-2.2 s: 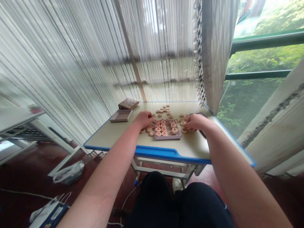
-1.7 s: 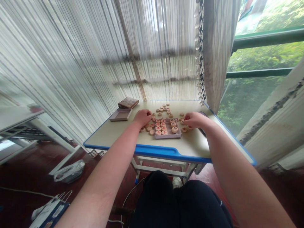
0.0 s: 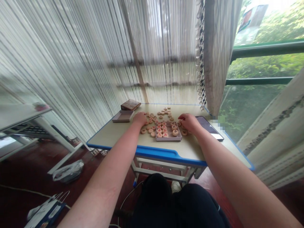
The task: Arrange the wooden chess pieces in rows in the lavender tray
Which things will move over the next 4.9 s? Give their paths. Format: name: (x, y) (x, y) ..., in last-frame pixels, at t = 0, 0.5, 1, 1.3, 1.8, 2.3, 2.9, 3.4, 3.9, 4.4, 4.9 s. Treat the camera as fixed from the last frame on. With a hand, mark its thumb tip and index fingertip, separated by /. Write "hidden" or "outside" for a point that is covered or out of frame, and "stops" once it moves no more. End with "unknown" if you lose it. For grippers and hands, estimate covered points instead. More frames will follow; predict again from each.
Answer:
left hand: (145, 117)/(145, 115) (146, 117)/(146, 115) (146, 115)/(148, 111) (144, 116)/(147, 113) (145, 119)/(145, 116) (144, 122)/(144, 121) (141, 124)/(141, 123) (143, 123)/(143, 121) (150, 130)/(151, 128) (150, 125)/(149, 126) (153, 133)/(153, 130)
right hand: (182, 121)/(179, 119) (187, 118)/(183, 116) (187, 117)/(186, 111) (186, 117)/(185, 112) (186, 117)/(185, 113) (186, 117)/(184, 112) (186, 117)/(184, 113) (186, 117)/(184, 113) stops

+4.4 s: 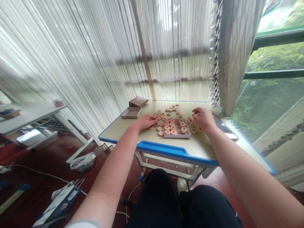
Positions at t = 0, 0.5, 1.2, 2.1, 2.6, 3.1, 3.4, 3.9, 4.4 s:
round wooden chess piece: (161, 133) (159, 133) (159, 132) (159, 129) (157, 127) (157, 130) stops
left hand: (158, 121)/(157, 123) (162, 130)/(161, 127) (161, 122)/(156, 126) (160, 129)/(159, 129) (158, 124)/(158, 124) (158, 123)/(158, 123) (158, 118)/(157, 118) (168, 112)/(170, 112) (169, 111)/(170, 111)
right hand: (195, 114)/(192, 112) (194, 114)/(192, 112) (195, 114)/(192, 113) (194, 115)/(191, 114) (194, 115)/(192, 114) (194, 115)/(192, 114) (193, 116)/(191, 115) (191, 114)/(190, 113) (186, 113)/(185, 112)

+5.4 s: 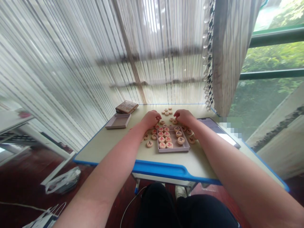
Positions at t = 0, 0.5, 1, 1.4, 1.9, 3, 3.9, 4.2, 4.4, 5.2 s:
left hand: (158, 119)/(161, 119) (157, 120)/(160, 120) (150, 117)/(152, 116) (153, 120)/(155, 119) (152, 118)/(155, 118) (151, 116)/(154, 116) (153, 117)/(156, 116) (153, 119)/(157, 120) (154, 123)/(159, 125) (155, 124)/(161, 127)
right hand: (178, 119)/(174, 116) (173, 115)/(172, 115) (174, 113)/(174, 114) (177, 115)/(177, 115) (179, 114)/(178, 114) (164, 112)/(163, 111) (168, 112)/(166, 111) (174, 118)/(175, 122) (176, 121)/(178, 128) (180, 123)/(172, 123)

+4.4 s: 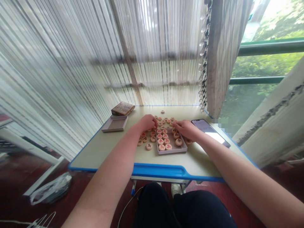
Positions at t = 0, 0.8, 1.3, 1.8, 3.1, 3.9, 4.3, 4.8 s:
round wooden chess piece: hidden hidden (178, 128) (179, 127) (176, 150) stops
left hand: (152, 125)/(157, 127) (153, 127)/(159, 129) (164, 130)/(166, 131) (164, 130)/(162, 132) (160, 123)/(157, 125) stops
right hand: (173, 123)/(175, 129) (178, 125)/(170, 125) (180, 129)/(176, 128) (180, 128)/(178, 124) (176, 156)/(176, 150) (176, 158)/(174, 154) (178, 157)/(174, 155) (179, 156)/(176, 155)

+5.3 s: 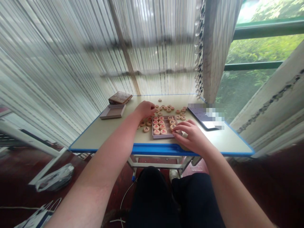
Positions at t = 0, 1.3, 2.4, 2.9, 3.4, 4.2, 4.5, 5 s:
round wooden chess piece: (155, 110) (170, 118) stops
left hand: (155, 109)/(153, 111) (171, 119)/(168, 120) (171, 116)/(169, 118) (170, 111)/(168, 114) (159, 108)/(159, 107) (155, 107)/(157, 107) (155, 107)/(157, 106) (150, 109)/(155, 107)
right hand: (174, 134)/(172, 132) (175, 129)/(174, 123) (178, 125)/(177, 123) (180, 124)/(177, 122) (186, 124)/(182, 122) (180, 116)/(179, 115) (182, 117)/(177, 115) (180, 119)/(179, 118)

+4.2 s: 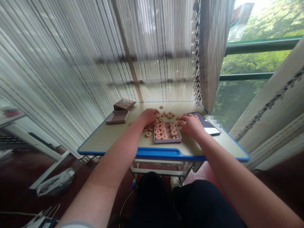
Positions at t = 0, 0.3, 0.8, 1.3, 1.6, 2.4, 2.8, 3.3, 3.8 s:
right hand: (180, 122)/(180, 122) (182, 124)/(178, 122) (180, 125)/(180, 124) (178, 132)/(175, 127) (177, 139)/(174, 136) (177, 139)/(174, 134) (177, 139)/(174, 135) (177, 136)/(173, 136) (177, 133)/(173, 132)

